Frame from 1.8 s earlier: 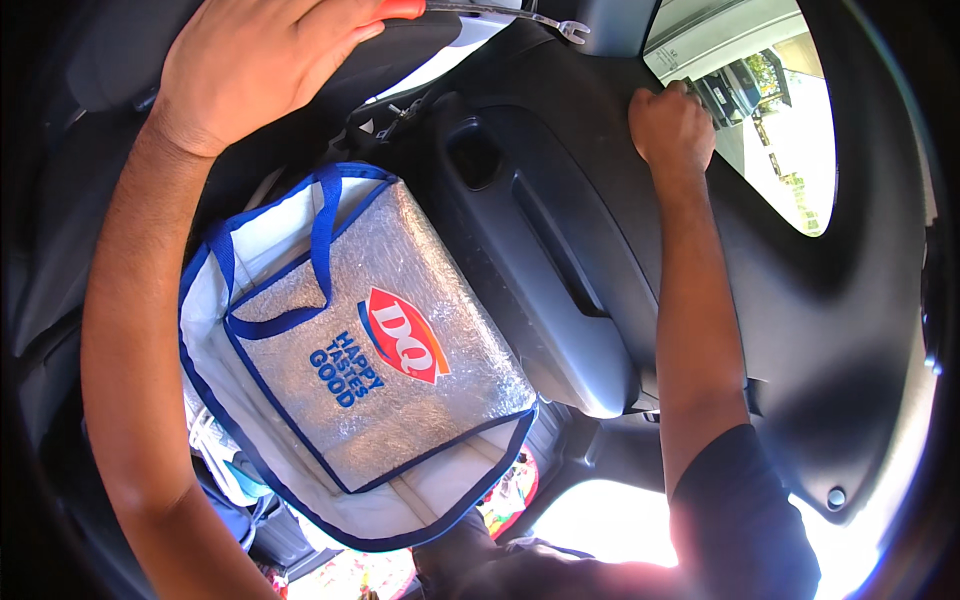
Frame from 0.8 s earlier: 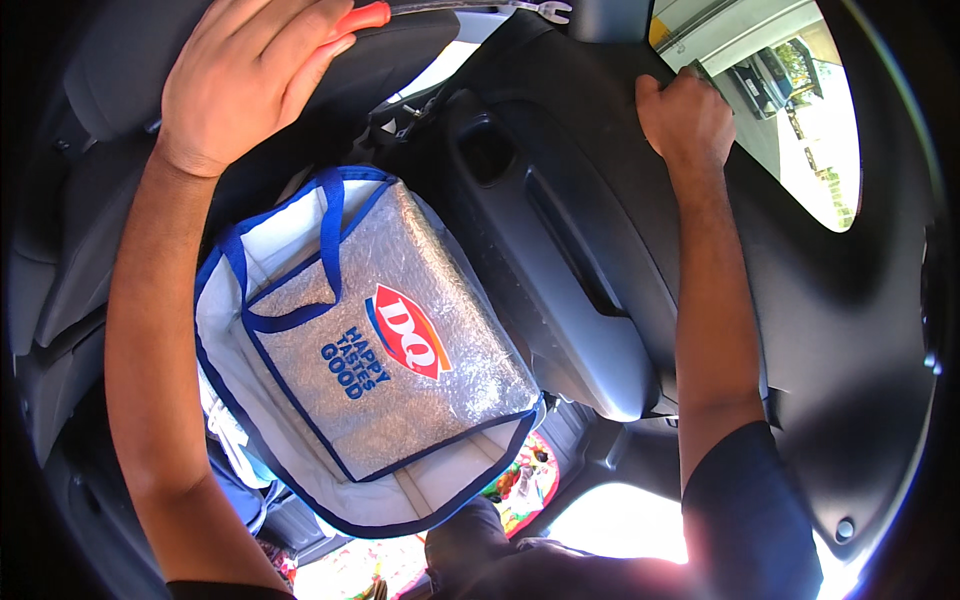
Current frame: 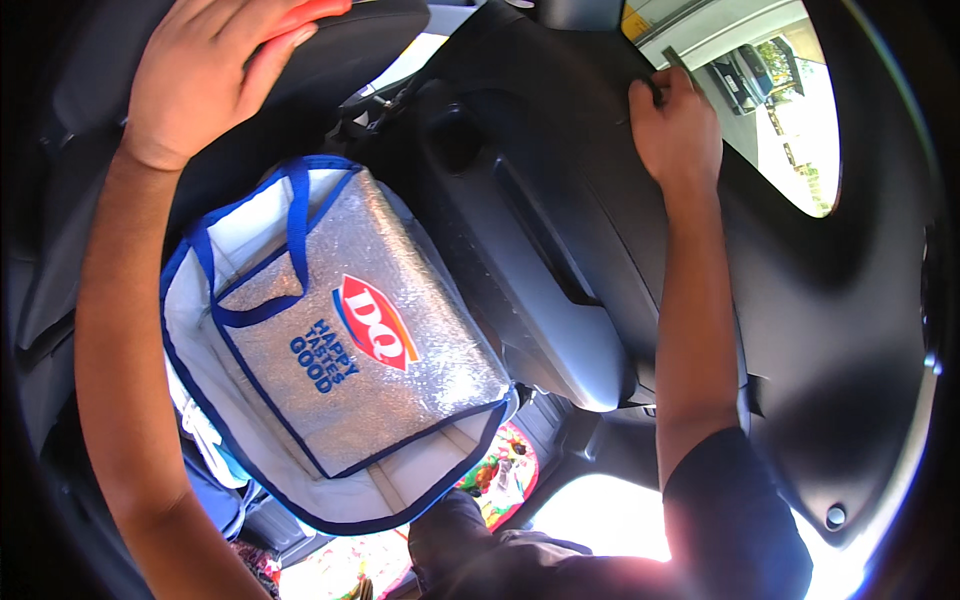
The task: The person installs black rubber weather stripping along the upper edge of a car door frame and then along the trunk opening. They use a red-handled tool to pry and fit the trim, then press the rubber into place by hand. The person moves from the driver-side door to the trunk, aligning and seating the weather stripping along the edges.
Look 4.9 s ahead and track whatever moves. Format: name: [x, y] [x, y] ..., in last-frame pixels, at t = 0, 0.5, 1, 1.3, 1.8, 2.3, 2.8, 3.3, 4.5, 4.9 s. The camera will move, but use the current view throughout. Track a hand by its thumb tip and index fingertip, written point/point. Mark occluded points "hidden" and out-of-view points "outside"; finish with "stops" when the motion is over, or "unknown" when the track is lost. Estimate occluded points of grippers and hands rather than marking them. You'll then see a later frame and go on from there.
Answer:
red-handled trim pry tool: [312, 13] [701, 217] [714, 215] [714, 220] [713, 208] [712, 199] [708, 206] [561, 493] [501, 465] [444, 476]
small black plastic trim piece: hidden hidden hidden hidden [588, 80] [573, 99] [553, 112] [463, 571] [435, 504] [473, 477]
left hand: [280, 30]/outside [662, 276]/[653, 247] [615, 106]/[656, 91] [608, 96]/[659, 75] [565, 123]/[633, 66] [566, 145]/[618, 86] [575, 144]/[569, 129] [478, 577]/outside [449, 504]/[433, 495] [442, 490]/[432, 479]
right hand: [644, 85]/[660, 87] [669, 217]/[657, 221] [695, 202]/[685, 227] [710, 201]/[692, 225] [690, 198]/[680, 220] [688, 201]/[681, 223] [690, 197]/[682, 220] [555, 501]/[558, 504] [499, 480]/[494, 470] [445, 480]/[443, 483]

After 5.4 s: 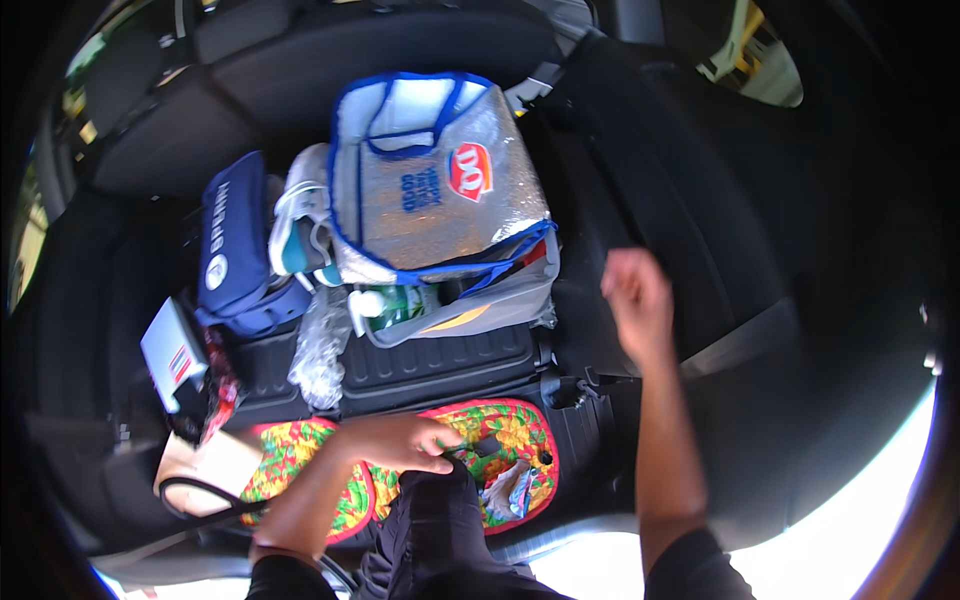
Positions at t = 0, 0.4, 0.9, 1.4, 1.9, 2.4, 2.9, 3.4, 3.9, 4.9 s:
left hand: [439, 465]/[449, 436] [513, 16]/outside [518, 30]/[524, 12] [654, 91]/[663, 77] [649, 101]/[655, 109] [654, 106]/[636, 110] [631, 74]/[639, 75] [666, 137]/[666, 94] [663, 142]/[666, 92] [477, 538]/[470, 527]
right hand: [599, 281]/[604, 265] [563, 204]/[589, 164] [559, 207]/[579, 172] [560, 219]/[566, 200] [559, 213]/[573, 188] [561, 211]/[580, 176] [563, 205]/[584, 170] [562, 211]/[582, 178] [559, 190]/[575, 165] [645, 554]/[649, 553]

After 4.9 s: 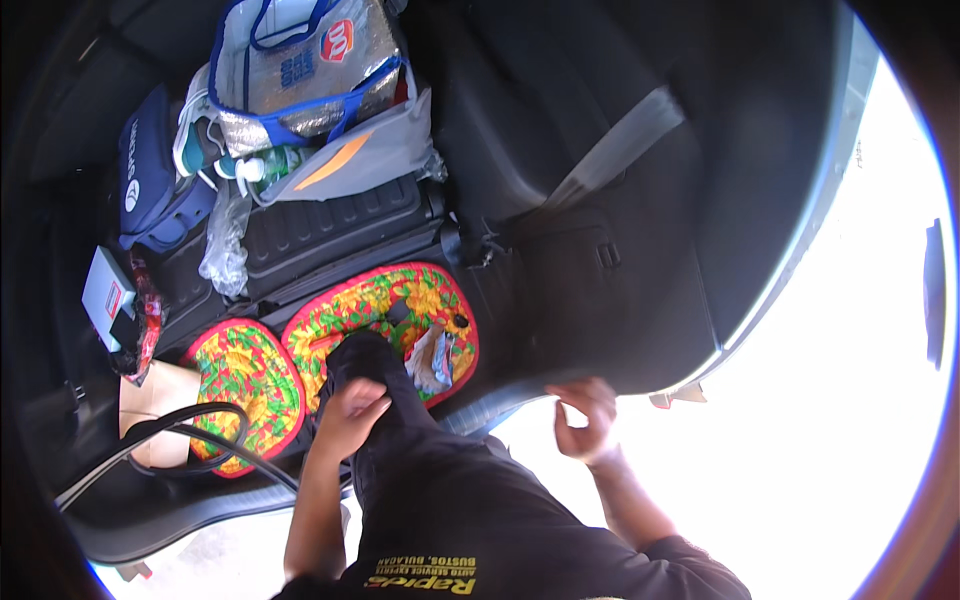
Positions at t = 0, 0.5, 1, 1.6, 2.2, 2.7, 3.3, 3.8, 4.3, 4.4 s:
large black side trim panel: [645, 165] [668, 189] [662, 176] [623, 209] [617, 208] [616, 184] [652, 162] stops
left hand: [388, 400]/[381, 391] [612, 204]/[595, 169] [570, 145]/[563, 137] [634, 339]/[654, 287] [637, 393]/[652, 330] [591, 362]/[591, 308] [542, 171]/[542, 116] [551, 200]/[555, 154] stops
right hand: [561, 398]/[560, 391] [698, 305]/[777, 293] [691, 311]/[768, 300] [666, 390]/[707, 369] [665, 367]/[701, 349] [678, 383]/[695, 366] [497, 450]/[498, 436] [496, 425]/[496, 410] [483, 424]/[484, 407] [485, 426]/[487, 408]

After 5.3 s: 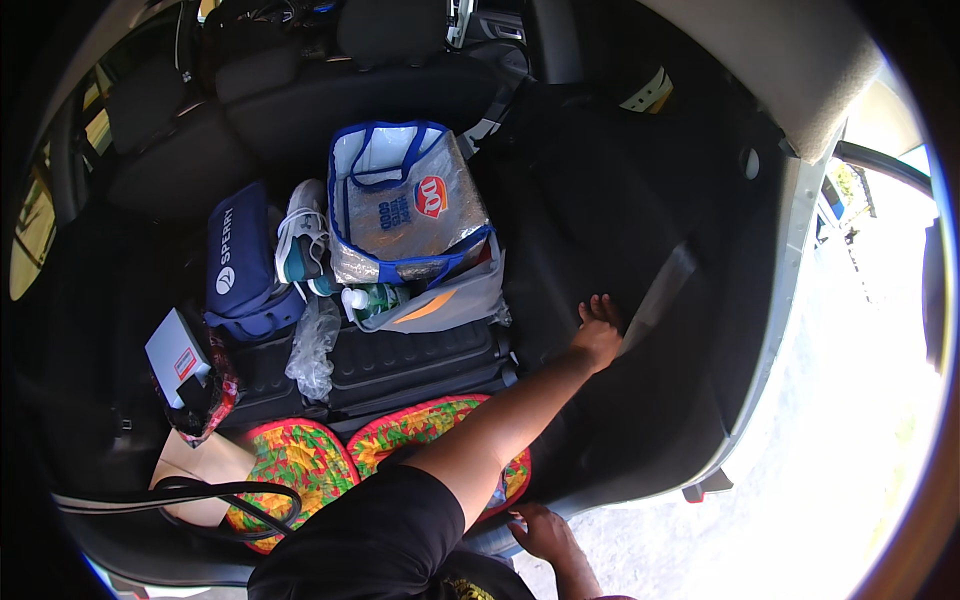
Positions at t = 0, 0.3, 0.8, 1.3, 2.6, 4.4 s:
large black side trim panel: [675, 300] [675, 300] [679, 286] [696, 281] [684, 277] [677, 338]
left hand: [605, 333]/[608, 304] [637, 268]/[635, 233] [751, 199]/[744, 117] [729, 205]/[708, 114] [731, 193]/[713, 109] [564, 390]/[567, 369]
right hand: [513, 525]/[513, 508] [511, 518]/[511, 501] [505, 514]/[507, 500] [507, 514]/[510, 500] [739, 394]/[758, 362] [681, 499]/[679, 486]

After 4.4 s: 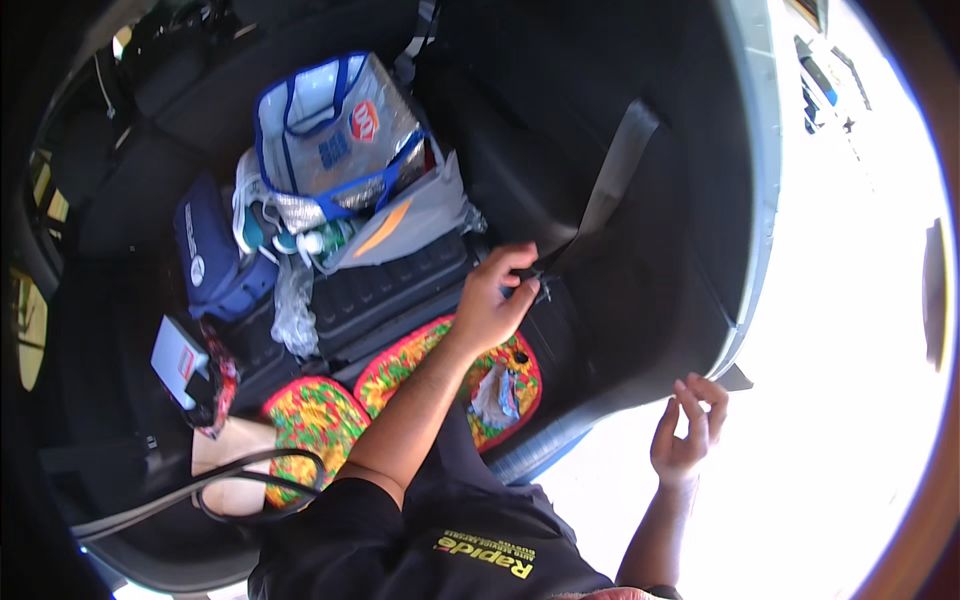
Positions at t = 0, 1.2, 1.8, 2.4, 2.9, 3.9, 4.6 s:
large black side trim panel: [638, 187] [638, 187] [638, 187] [656, 207] [645, 205] [654, 188] [653, 169]
left hand: [532, 283]/[531, 260] [620, 154]/[606, 126] [669, 190]/[693, 108] [675, 189]/[696, 107] [648, 156]/[663, 116] [637, 205]/[648, 138] [647, 193]/[661, 133]
right hand: [687, 400]/[681, 386] [534, 418]/[525, 396] [732, 364]/[761, 344] [707, 336]/[742, 332] [683, 339]/[701, 340] [696, 346]/[713, 358] [699, 339]/[711, 346]

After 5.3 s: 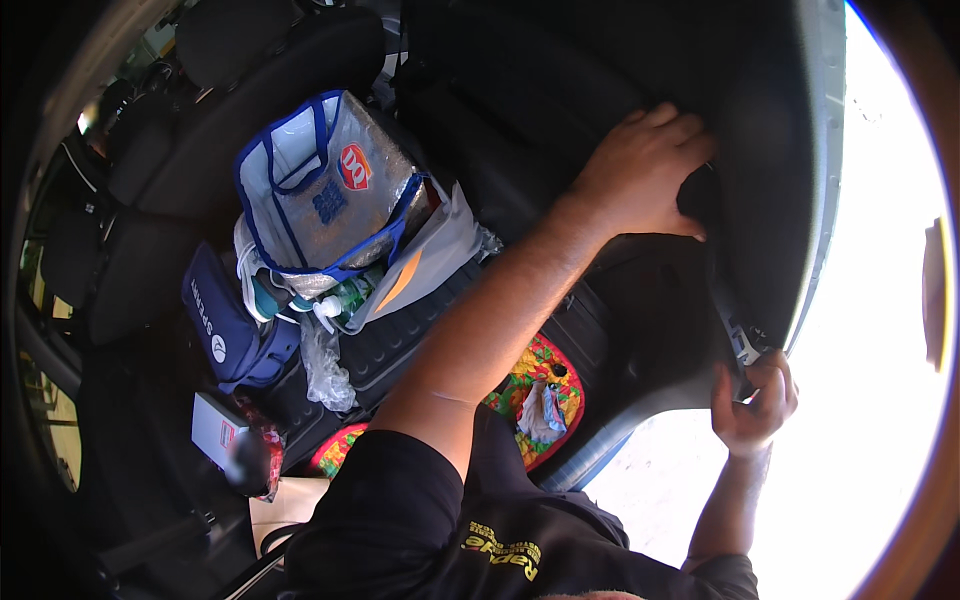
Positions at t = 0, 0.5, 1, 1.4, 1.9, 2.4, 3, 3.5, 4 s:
large black side trim panel: [690, 195] [675, 219] [679, 240] [685, 279] stops
bunch of metal wrenches: hidden hidden hidden hidden hidden [608, 325] [564, 363] [558, 359] [551, 357]
left hand: [692, 227]/[698, 159] [660, 211]/[635, 180] [686, 387]/[681, 376] [637, 334]/[629, 328] [658, 295]/[669, 277] [603, 350]/[605, 345] [556, 392]/[530, 352] [545, 392]/[538, 366] [532, 393]/[527, 373]
right hand: [729, 360]/[748, 380] [720, 365]/[732, 381] [756, 367]/[777, 348] [735, 399]/[747, 384] [710, 434]/[729, 402] [708, 426]/[719, 402] [696, 431]/[708, 411] [680, 465]/[691, 446] [644, 463]/[647, 444]

